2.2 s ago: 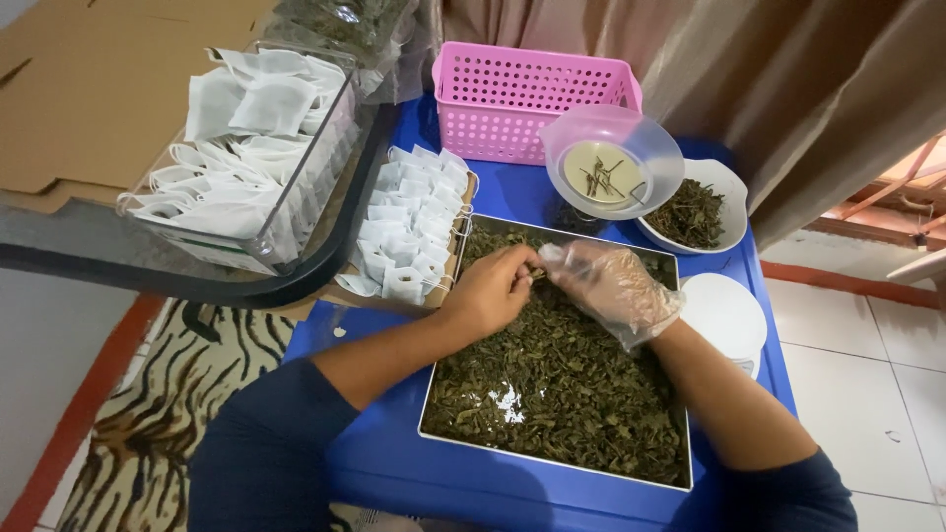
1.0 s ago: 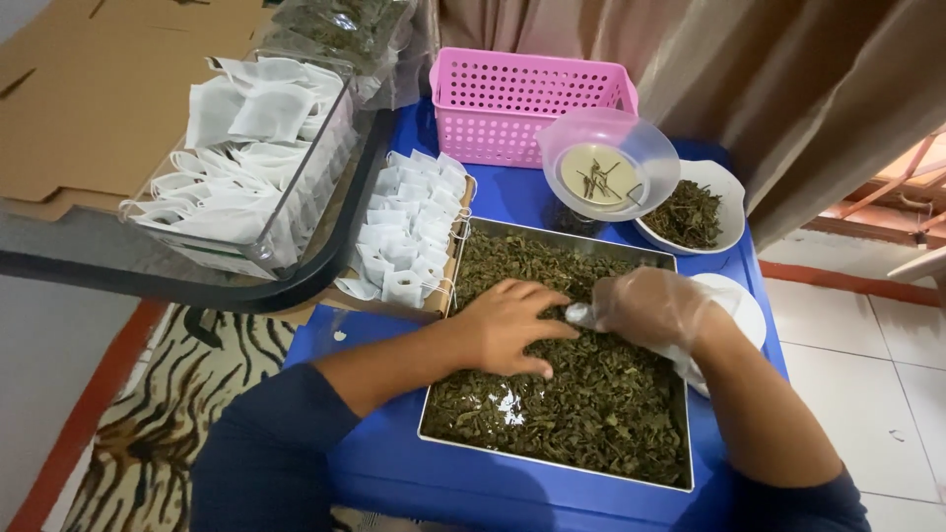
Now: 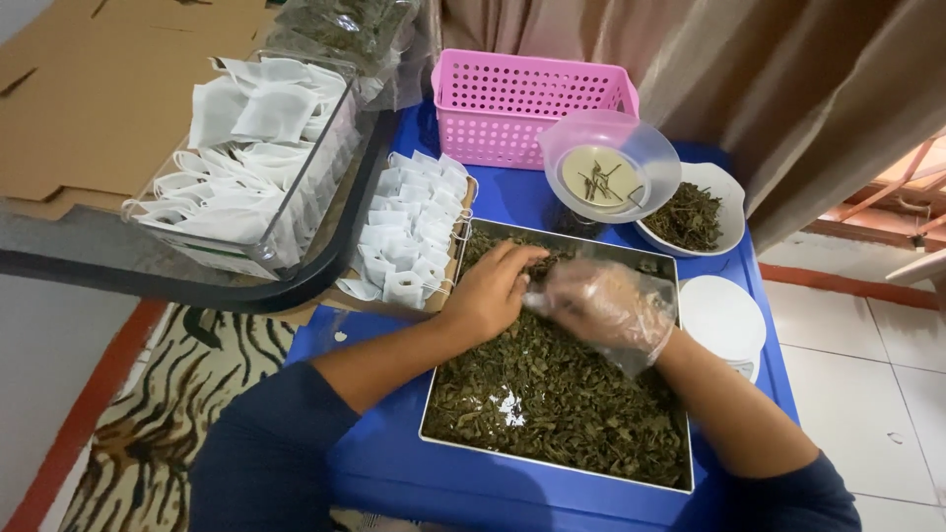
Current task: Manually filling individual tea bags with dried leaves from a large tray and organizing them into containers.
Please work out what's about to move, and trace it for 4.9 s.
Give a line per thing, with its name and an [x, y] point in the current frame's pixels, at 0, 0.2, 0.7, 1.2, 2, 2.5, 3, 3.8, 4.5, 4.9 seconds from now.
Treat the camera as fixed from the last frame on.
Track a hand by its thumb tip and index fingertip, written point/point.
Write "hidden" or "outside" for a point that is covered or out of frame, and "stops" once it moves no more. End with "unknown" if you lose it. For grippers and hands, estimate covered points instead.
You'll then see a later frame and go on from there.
left hand: [522, 279]/[543, 253] [518, 274]/[540, 256] [515, 286]/[537, 265] [527, 283]/[542, 266] [534, 273]/[540, 273] [533, 278]/[537, 267] [515, 288]/[526, 280] [524, 287]/[528, 284] [532, 288]/[535, 282] [539, 295]/[539, 276]
right hand: [540, 314]/[552, 308] [532, 355]/[541, 339] [537, 309]/[548, 307] [533, 292]/[541, 293] [546, 269]/[545, 272] [548, 263]/[558, 261] [601, 207]/[612, 201] [563, 320]/[584, 311] [544, 285]/[547, 269] [555, 256]/[570, 256]

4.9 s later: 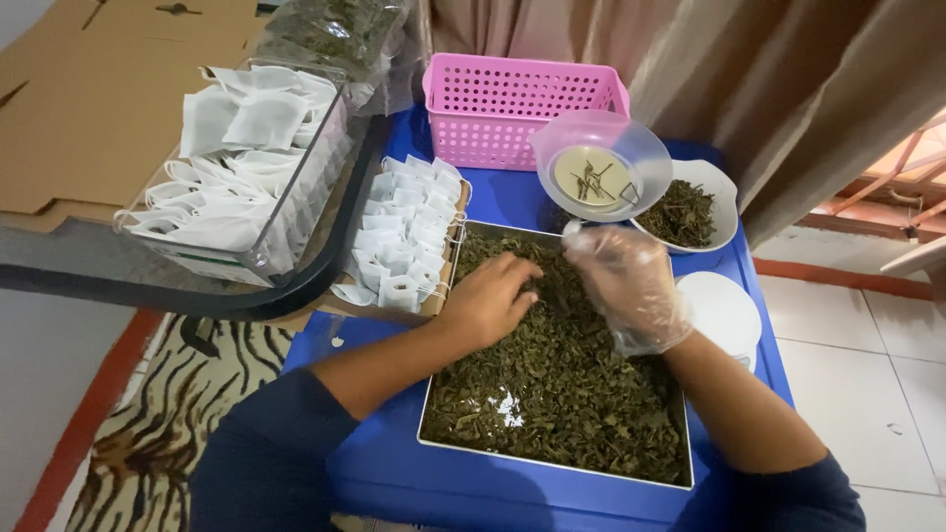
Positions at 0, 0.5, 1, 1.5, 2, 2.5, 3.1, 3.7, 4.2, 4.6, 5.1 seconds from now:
left hand: [534, 296]/[535, 277] [531, 313]/[536, 309] [530, 287]/[534, 288] [543, 297]/[538, 276] [536, 303]/[530, 298] [533, 297]/[531, 295] [562, 357]/[558, 306] [529, 308]/[548, 277] [545, 337]/[562, 292] [545, 303]/[548, 270] [547, 340]/[550, 318]
right hand: [549, 257]/[564, 257] [606, 240]/[617, 241] [553, 299]/[562, 289] [548, 284]/[559, 286] [560, 292]/[560, 278] [570, 272]/[585, 295] [615, 257]/[631, 250] [590, 319]/[556, 284] [570, 323]/[560, 309] [558, 290]/[586, 288] [569, 314]/[582, 314]

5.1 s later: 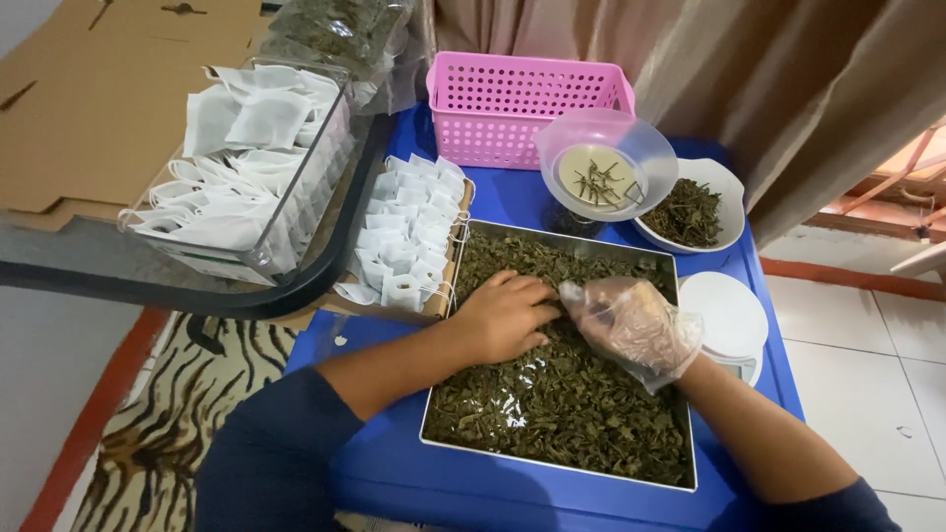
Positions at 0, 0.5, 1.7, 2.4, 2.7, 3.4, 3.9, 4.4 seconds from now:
left hand: [548, 338]/[552, 316] [542, 323]/[553, 297] [554, 315]/[544, 312] [553, 403]/[568, 353] [545, 398]/[555, 361] [533, 357]/[548, 359] [534, 354]/[554, 356] [556, 322]/[557, 297]
right hand: [571, 312]/[584, 312] [569, 329]/[573, 325] [546, 316]/[547, 300] [594, 211]/[606, 224] [589, 266]/[594, 265] [595, 312]/[577, 284] [595, 335]/[585, 328] [559, 305]/[560, 298]

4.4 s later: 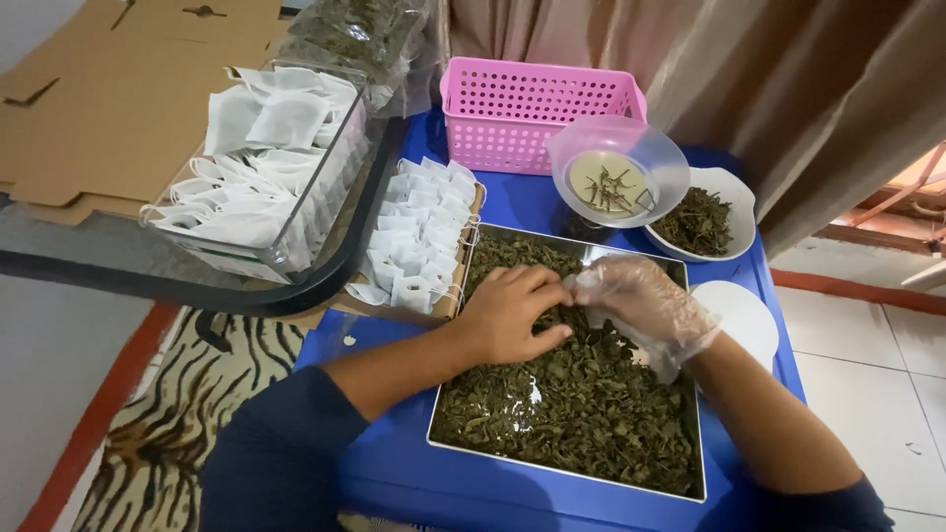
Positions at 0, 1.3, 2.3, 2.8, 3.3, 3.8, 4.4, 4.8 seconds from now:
left hand: [566, 326]/[567, 301] [556, 317]/[552, 314] [556, 304]/[565, 280] [555, 300]/[558, 297] [557, 301]/[559, 295] [543, 291]/[546, 287] [531, 295]/[542, 277] [527, 278]/[542, 269]
right hand: [570, 310]/[570, 302] [657, 339]/[623, 317] [577, 308]/[573, 291] [569, 321]/[558, 300] [568, 309]/[566, 300] [563, 280]/[568, 276] [549, 308]/[551, 290] [558, 289]/[575, 288]

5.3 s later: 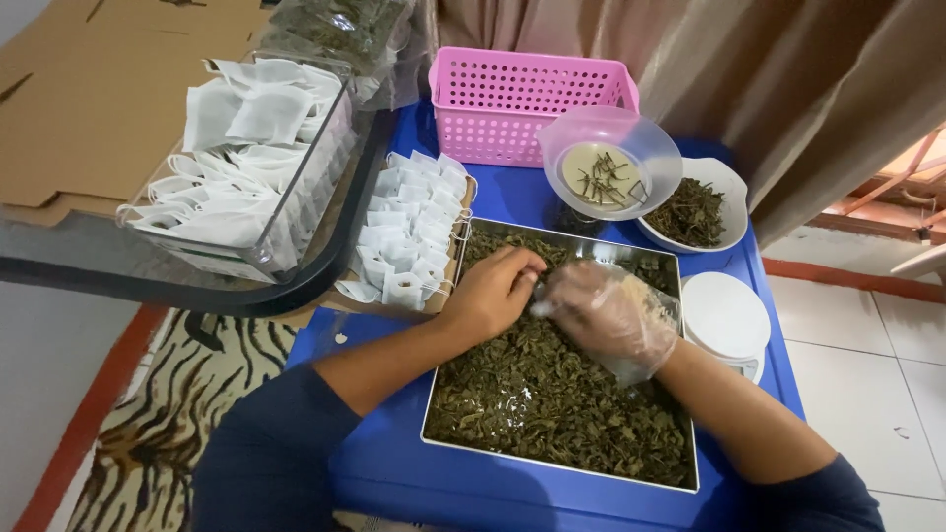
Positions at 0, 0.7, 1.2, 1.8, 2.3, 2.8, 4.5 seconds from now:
left hand: [529, 273]/[540, 268] [542, 282]/[548, 265] [538, 288]/[543, 286] [543, 279]/[549, 254] [537, 270]/[534, 284] [543, 282]/[550, 279] [543, 313]/[546, 303]
right hand: [545, 308]/[555, 310] [558, 286]/[562, 287] [606, 225]/[608, 232] [568, 262]/[570, 274] [573, 283]/[562, 273] [661, 146]/[657, 165] [590, 267]/[599, 257]

